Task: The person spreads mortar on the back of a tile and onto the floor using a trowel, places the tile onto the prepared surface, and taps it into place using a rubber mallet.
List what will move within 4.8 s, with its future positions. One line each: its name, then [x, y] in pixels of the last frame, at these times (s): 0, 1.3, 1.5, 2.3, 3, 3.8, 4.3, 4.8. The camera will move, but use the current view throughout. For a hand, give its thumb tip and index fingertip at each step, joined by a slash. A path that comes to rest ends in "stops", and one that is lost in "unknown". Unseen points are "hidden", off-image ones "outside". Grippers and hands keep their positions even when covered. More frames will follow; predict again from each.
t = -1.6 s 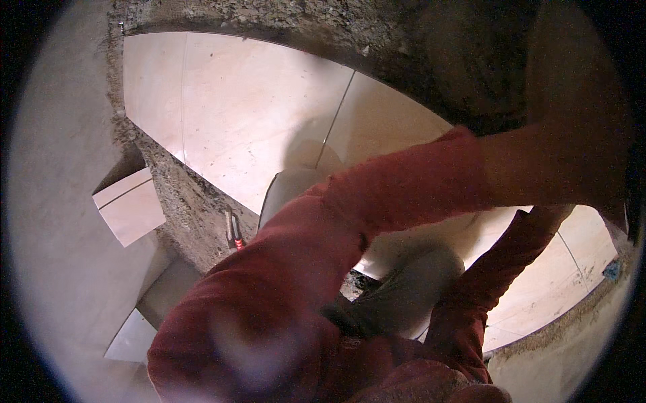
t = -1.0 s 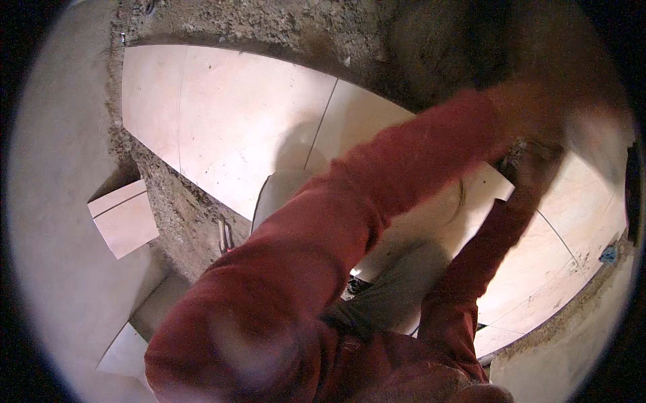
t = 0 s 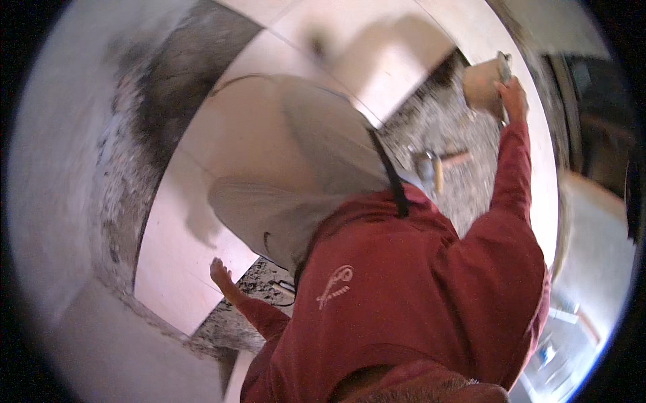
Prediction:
tan plastic bucket: [487, 87] outside stops
wooden-handled steel trowel: [435, 156] [435, 156] [435, 156] [440, 136] [424, 74] [357, 43] [361, 52] [361, 52]
left hand: [215, 261]/[212, 258] [239, 277]/[236, 274] [232, 265]/[226, 264] [196, 227]/[191, 221] [199, 157]/[183, 172] [195, 161]/[180, 166] [198, 168]/[182, 169] [195, 172]/[182, 177]
right hand: [496, 83]/[508, 84] [475, 33]/[477, 32] [449, 114]/[453, 108] [434, 157]/[434, 149] [435, 103]/[445, 93] [368, 67]/[380, 59] [266, 2]/outside outside

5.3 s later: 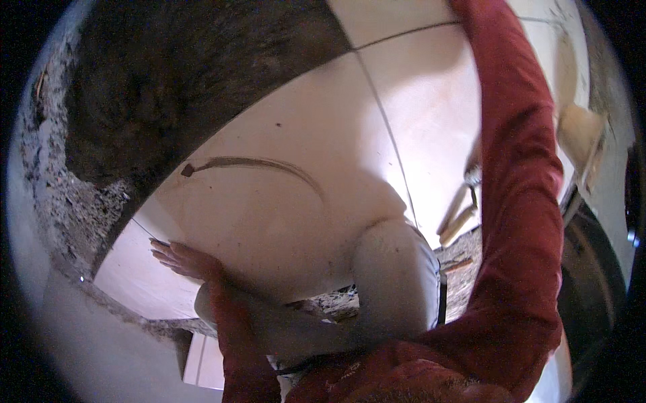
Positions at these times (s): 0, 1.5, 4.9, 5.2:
wooden-handled rubber mallet: [456, 266] [469, 273] [490, 309] [482, 298]
left hand: [176, 245]/[157, 242] [377, 168]/[388, 132] [370, 165]/[381, 129] [373, 163]/[387, 132]

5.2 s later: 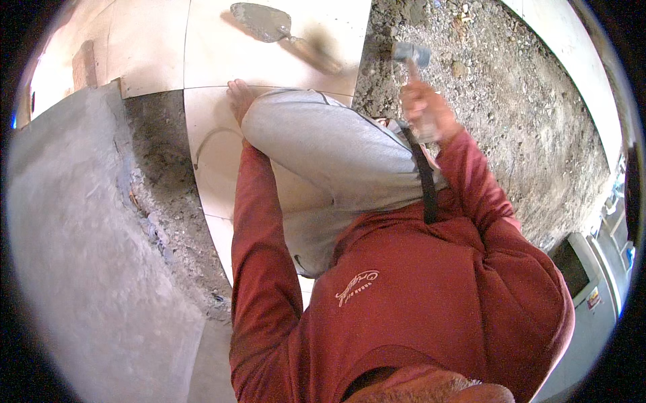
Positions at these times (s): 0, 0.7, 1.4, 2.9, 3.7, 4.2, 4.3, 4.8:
wooden-handled rubber mallet: [414, 69] [458, 49] [471, 10] [458, 16] [442, 41] [421, 34] [418, 37] [410, 36]
left hand: [268, 91]/[242, 78] [270, 90]/[241, 80] [266, 89]/[243, 79] [246, 96]/[217, 97] [247, 81]/[216, 90] [243, 85]/[218, 91] stops
right hand: [416, 82]/[419, 91] [481, 47]/[482, 55] outside [461, 44]/[459, 57] [466, 71]/[465, 77] [457, 63]/[454, 72] stops

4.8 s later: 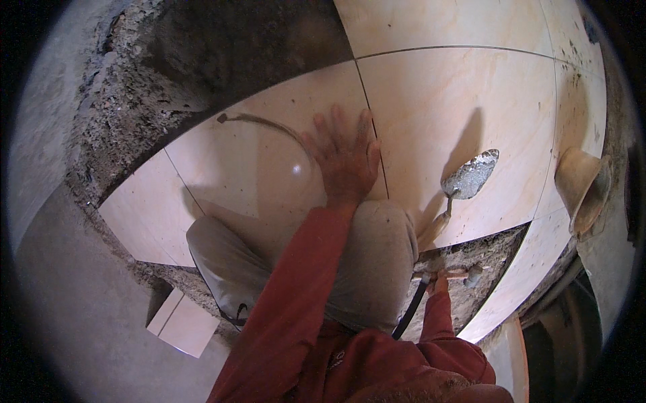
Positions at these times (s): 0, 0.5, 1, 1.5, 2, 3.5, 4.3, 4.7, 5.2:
wooden-handled steel trowel: [459, 188] [459, 188] [460, 184] [243, 144] [188, 107] [255, 38] [176, 63] outside outside
wooden-handled rubber mallet: [458, 275] [446, 291] [446, 291] hidden hidden hidden hidden hidden hidden
left hand: [375, 145]/[364, 114] [367, 144]/[358, 114] [330, 134]/[318, 108] [211, 167]/[184, 171] [206, 171]/[183, 173] [199, 172]/[178, 178] [205, 166]/[181, 172] stops
right hand: [445, 267]/[437, 269] [450, 258]/[456, 261] [447, 211]/[454, 209] [275, 162]/[281, 143] [211, 111]/[199, 101] [267, 45]/[281, 42] [203, 65]/[201, 54] [250, 6]/outside outside

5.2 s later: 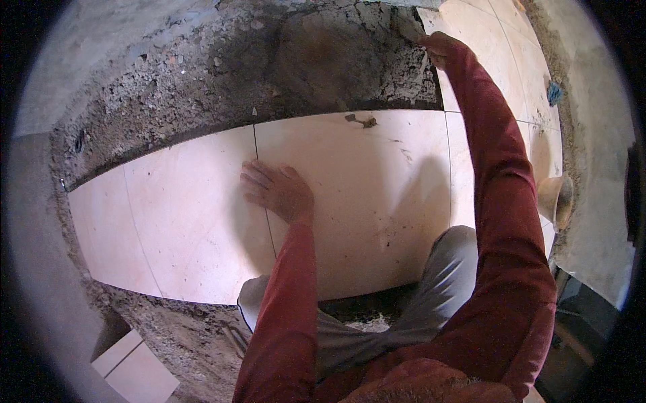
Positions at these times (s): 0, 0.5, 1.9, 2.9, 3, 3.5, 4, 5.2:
wooden-handled steel trowel: [406, 36] [406, 56] [430, 98] [365, 19] [366, 28] [334, 71] [328, 115] [378, 107]
right hand: [414, 43]/[422, 49] [414, 61]/[419, 55] [456, 112]/[462, 116] [373, 25]/[375, 27] [379, 32]/[377, 36] [353, 77]/[363, 75] [335, 111]/[334, 124] [400, 138]/[406, 125]

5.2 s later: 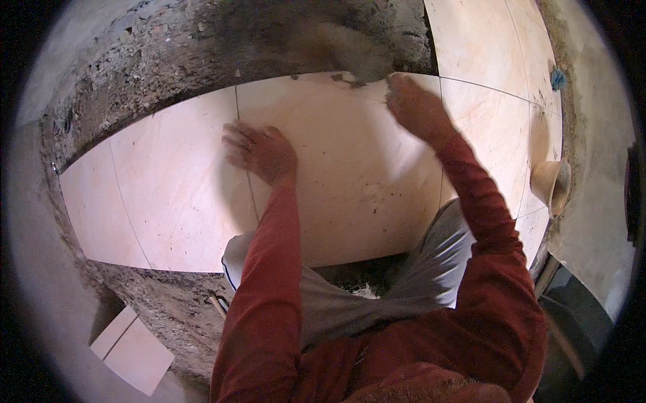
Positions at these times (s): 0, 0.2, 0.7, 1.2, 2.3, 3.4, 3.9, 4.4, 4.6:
wooden-handled steel trowel: [365, 66] [361, 85] [439, 72] [405, 78] outside outside [465, 52] [437, 56] [352, 20]
right hand: [388, 98]/[396, 86] [387, 114]/[393, 104] [455, 82]/[457, 95] [416, 89]/[408, 96] [451, 8]/[458, 7] [444, 19]/[449, 12] [484, 88]/[480, 69] [429, 88]/[436, 80] [352, 43]/[358, 29]

